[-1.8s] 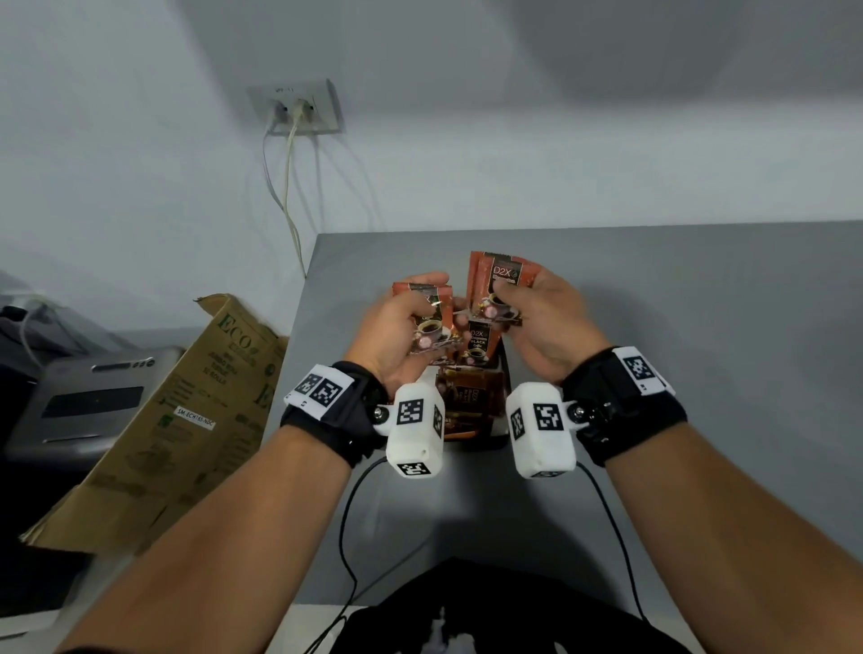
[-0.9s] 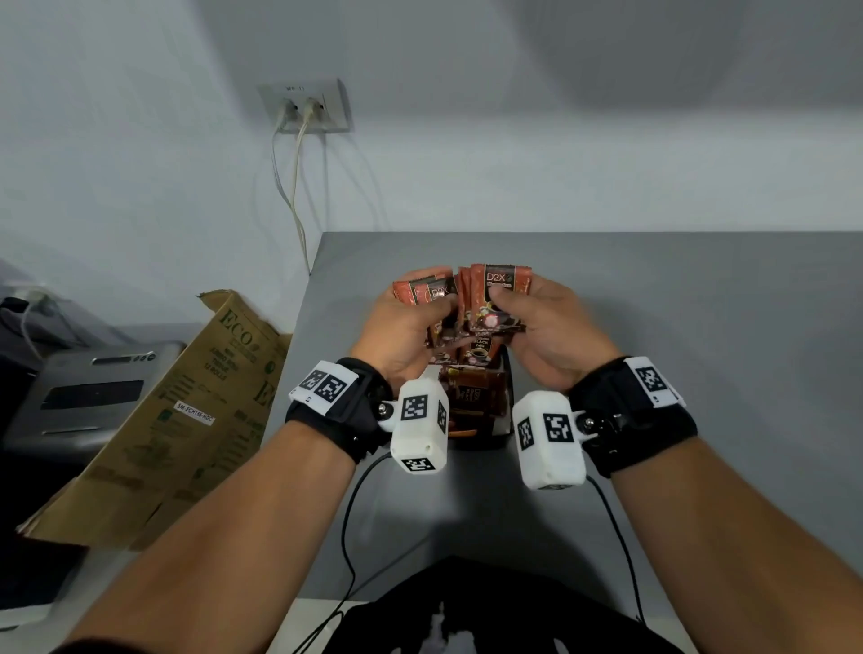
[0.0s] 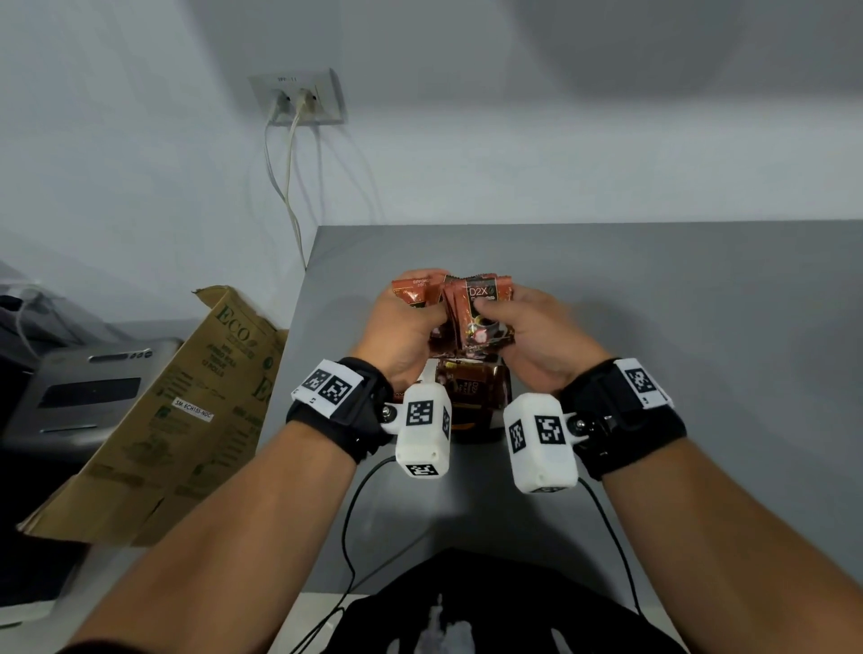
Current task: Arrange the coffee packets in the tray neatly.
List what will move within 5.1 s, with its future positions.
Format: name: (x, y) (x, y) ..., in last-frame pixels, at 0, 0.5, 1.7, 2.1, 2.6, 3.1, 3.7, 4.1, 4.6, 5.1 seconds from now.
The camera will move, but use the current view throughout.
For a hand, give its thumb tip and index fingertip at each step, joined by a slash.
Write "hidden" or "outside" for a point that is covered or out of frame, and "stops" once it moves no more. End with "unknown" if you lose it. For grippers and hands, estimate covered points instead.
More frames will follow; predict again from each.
stack of red coffee packets: (480, 310) (498, 284) (485, 291) (434, 277) (424, 307) (436, 334) stops
left hand: (460, 306)/(451, 282) (450, 306)/(453, 290) (440, 297)/(442, 289) (450, 286)/(462, 276) (447, 306)/(458, 292) (390, 344)/(414, 324) (397, 384)/(407, 371) (396, 389)/(406, 376) (391, 398)/(420, 380) (406, 408)/(421, 400)
right hand: (473, 304)/(457, 298) (495, 278)/(481, 271) (486, 296)/(477, 280) (430, 294)/(445, 245) (416, 357)/(399, 273) (462, 329)/(452, 312) (431, 383)/(451, 373) (422, 388)/(447, 385) (431, 437)/(428, 380) (423, 427)/(425, 361)

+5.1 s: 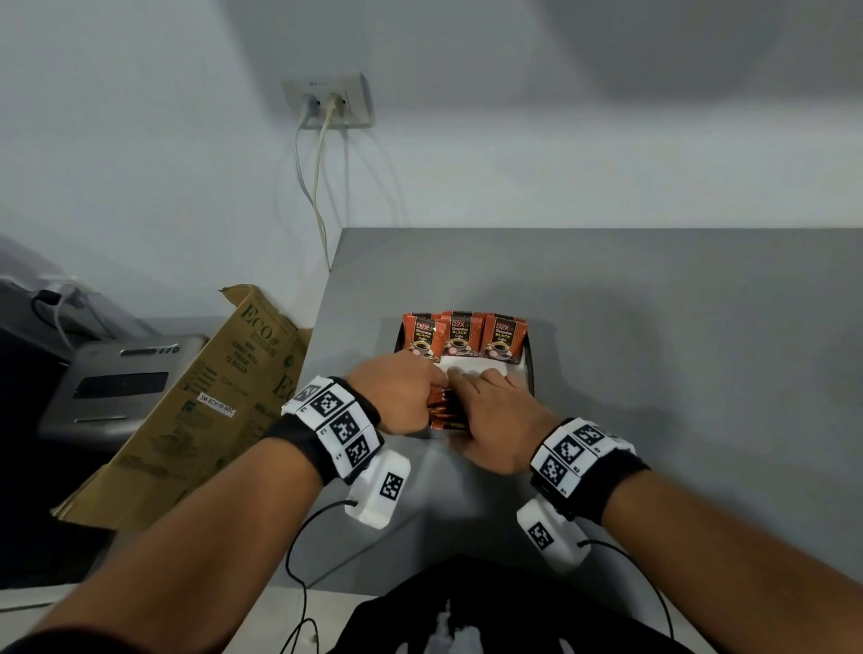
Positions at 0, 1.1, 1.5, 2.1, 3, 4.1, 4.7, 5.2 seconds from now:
bunch of red coffee packets: (444, 407) (431, 306) (397, 313) (402, 322) (426, 302) (377, 306) (405, 301) (357, 301)
left hand: (429, 412)/(444, 404) (459, 335)/(456, 294) (419, 320)/(417, 295) (422, 329)/(423, 306) (455, 331)/(449, 289) (405, 307)/(395, 291) (434, 329)/(426, 289) (383, 309)/(373, 290)
right hand: (445, 432)/(448, 365) (461, 312)/(455, 305) (524, 319)/(515, 323) (521, 327)/(514, 329) (449, 300)/(453, 297) (485, 319)/(480, 326) (422, 303)/(417, 287) (439, 318)/(427, 321)

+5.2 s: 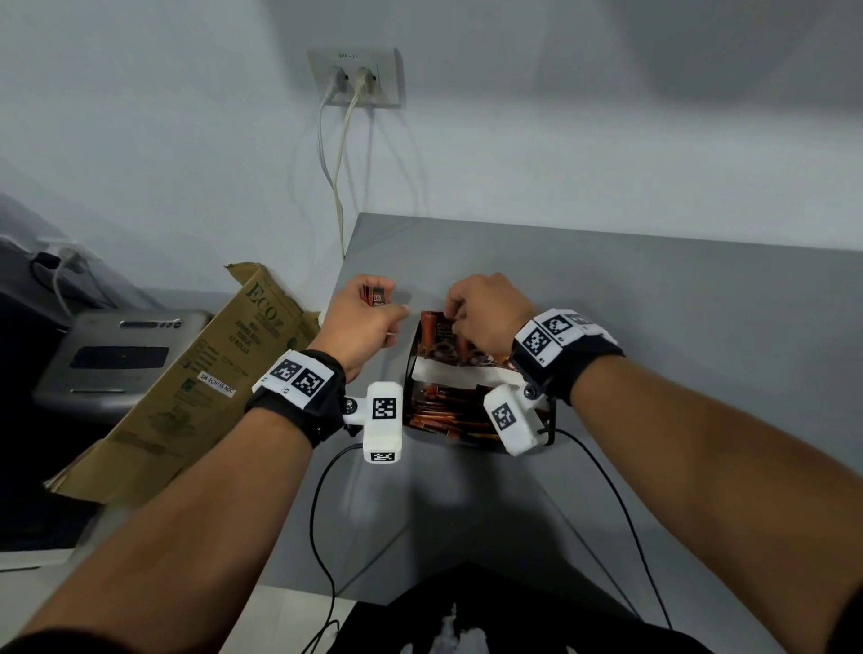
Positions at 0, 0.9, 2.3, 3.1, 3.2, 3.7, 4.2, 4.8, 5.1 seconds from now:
bunch of red coffee packets: (376, 297) (383, 314) (424, 311) (466, 300) (430, 291) (396, 308) (420, 313) (367, 297) (372, 302)
single red coffee packet: hidden hidden hidden hidden (481, 307) (476, 343) (478, 345) hidden hidden
left hand: (404, 307)/(394, 286) (397, 326)/(403, 300) (446, 324)/(443, 299) (495, 333)/(484, 284) (476, 310)/(460, 278) (426, 315)/(418, 298) (438, 326)/(442, 301) (399, 294)/(391, 286) (397, 303)/(390, 293)
right hand: (461, 320)/(449, 322) (459, 317)/(450, 319) (550, 335)/(541, 342) (488, 300)/(481, 294) (496, 298)/(489, 294) (503, 337)/(489, 336) (489, 318)/(485, 315) (463, 320)/(455, 330) (458, 332)/(450, 340)

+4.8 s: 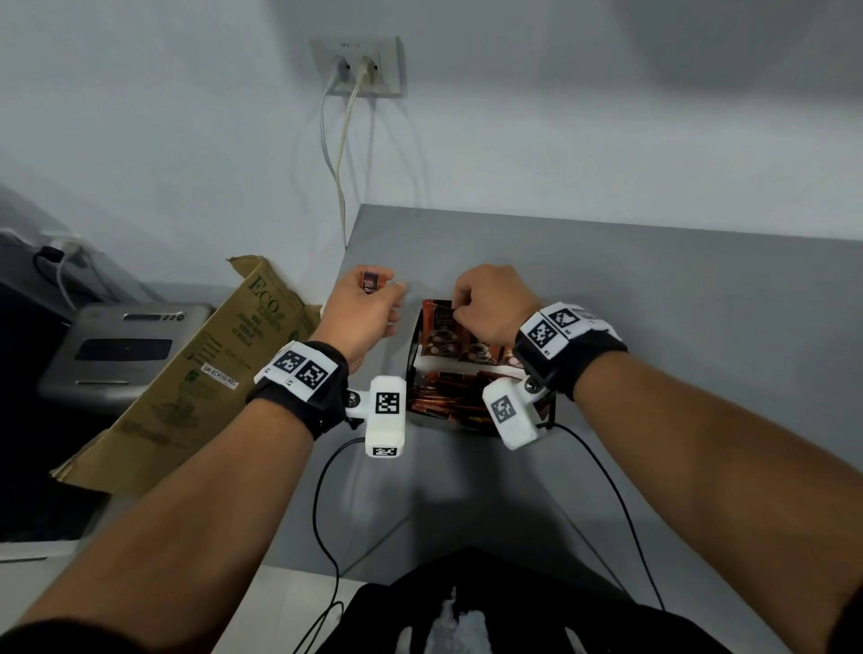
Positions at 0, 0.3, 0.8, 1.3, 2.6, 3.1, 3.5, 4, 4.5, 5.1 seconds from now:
bunch of red coffee packets: (369, 283) (374, 289) (392, 302) (438, 327) (436, 336) hidden hidden hidden hidden hidden
bunch of red and orange coffee packets: hidden hidden hidden hidden hidden hidden hidden hidden (492, 380) (521, 349)
left hand: (401, 281)/(393, 273) (399, 289)/(392, 280) (405, 307)/(410, 291) (402, 306)/(405, 284) (431, 330)/(432, 321) (458, 379)/(468, 367) (453, 387)/(468, 384) (458, 378)/(465, 378) (450, 368)/(460, 371) (458, 384)/(465, 370)
right hand: (464, 306)/(456, 316) (460, 318)/(451, 327) (460, 307)/(453, 308) (464, 302)/(451, 307) (496, 326)/(487, 326) (503, 391)/(500, 370) (501, 392)/(504, 376) (498, 388)/(499, 369) (506, 380)/(499, 369) (527, 352)/(531, 345)

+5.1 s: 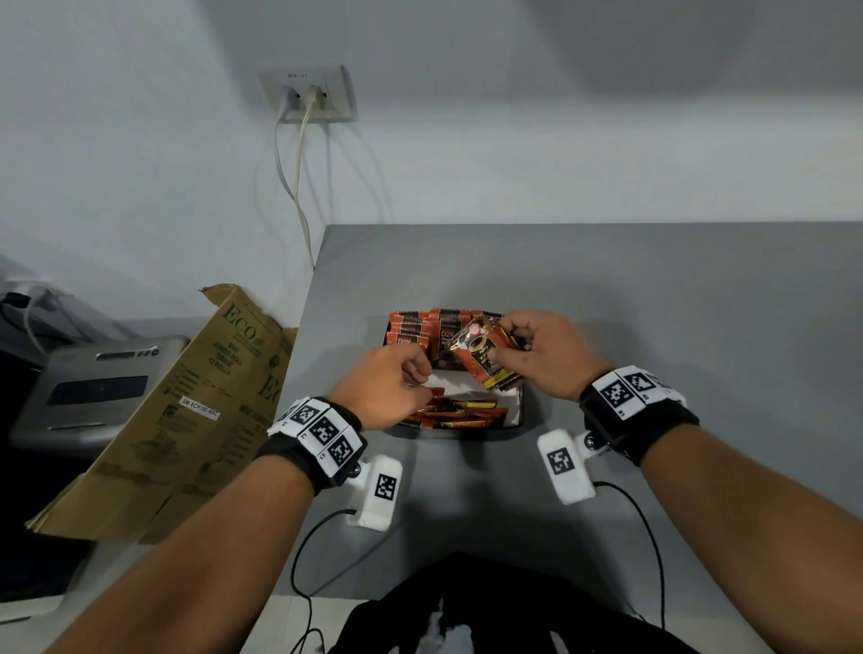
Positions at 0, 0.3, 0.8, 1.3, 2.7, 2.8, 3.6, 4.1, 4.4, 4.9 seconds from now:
bunch of red and orange coffee packets: (484, 352) (476, 306) (439, 318) (443, 314) (427, 304) (426, 303) (429, 299) (417, 286) (420, 290) (435, 307)
stack of red coffee packets: hidden hidden hidden hidden (497, 284) (491, 292) (485, 291) (484, 292) (513, 269) (490, 273)
left hand: (427, 392)/(432, 378) (447, 313)/(436, 301) (457, 311)/(467, 302) (457, 319)/(471, 305) (441, 305)/(452, 292) (454, 309)/(459, 288) (445, 276)/(465, 280) (451, 303)/(457, 285) (454, 304)/(450, 285) (464, 324)/(470, 309)
right hand: (489, 354)/(493, 347) (479, 307)/(481, 300) (439, 376)/(456, 250) (446, 352)/(428, 269) (490, 275)/(484, 273) (484, 286)/(474, 280) (479, 279)/(467, 275) (483, 280)/(468, 278) (510, 255)/(491, 249) (482, 278)/(473, 262)

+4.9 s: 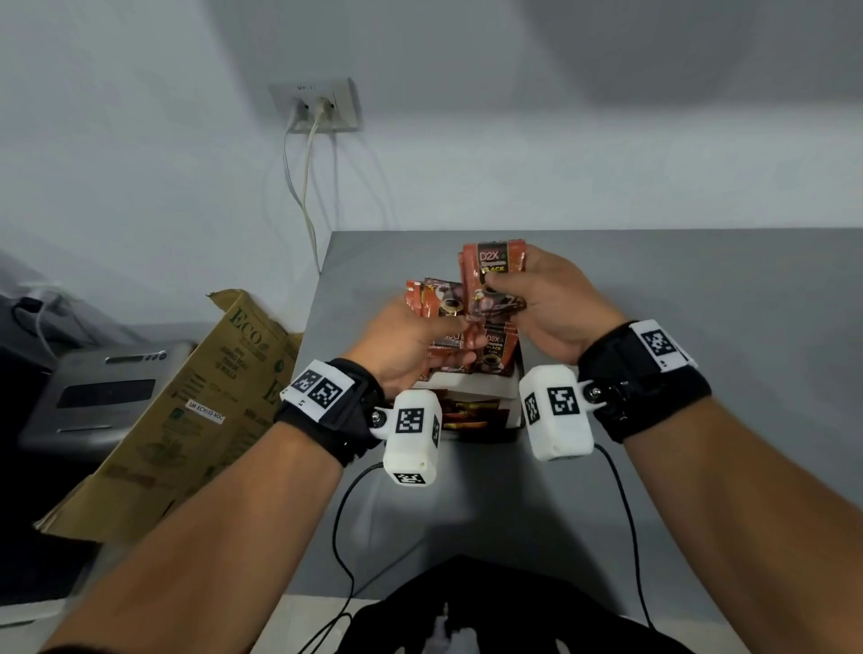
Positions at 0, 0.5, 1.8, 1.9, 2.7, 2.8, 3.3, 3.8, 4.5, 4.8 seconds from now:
bunch of red and orange coffee packets: (438, 310) (423, 283) (413, 286) (419, 289) (428, 299) (433, 297) (411, 308) (415, 293) (440, 294) (449, 307)
stack of red coffee packets: (492, 276) (506, 287) (493, 305) (503, 289) (498, 296) (505, 292) (490, 306) (490, 303) (496, 291) (459, 304)
left hand: (467, 326)/(473, 312) (454, 305)/(449, 284) (434, 304)/(428, 289) (442, 309)/(435, 287) (457, 298)/(449, 288) (440, 280)/(446, 289) (439, 303)/(450, 309) (428, 288)/(436, 279) (438, 312)/(426, 283) (469, 310)/(483, 303)
right hand: (484, 281)/(475, 266) (492, 294)/(486, 274) (486, 308)/(479, 292) (495, 294)/(488, 277) (486, 293)/(484, 277) (494, 289)/(492, 273) (484, 309)/(484, 296) (484, 301)/(479, 280) (495, 310)/(488, 281) (455, 327)/(452, 293)

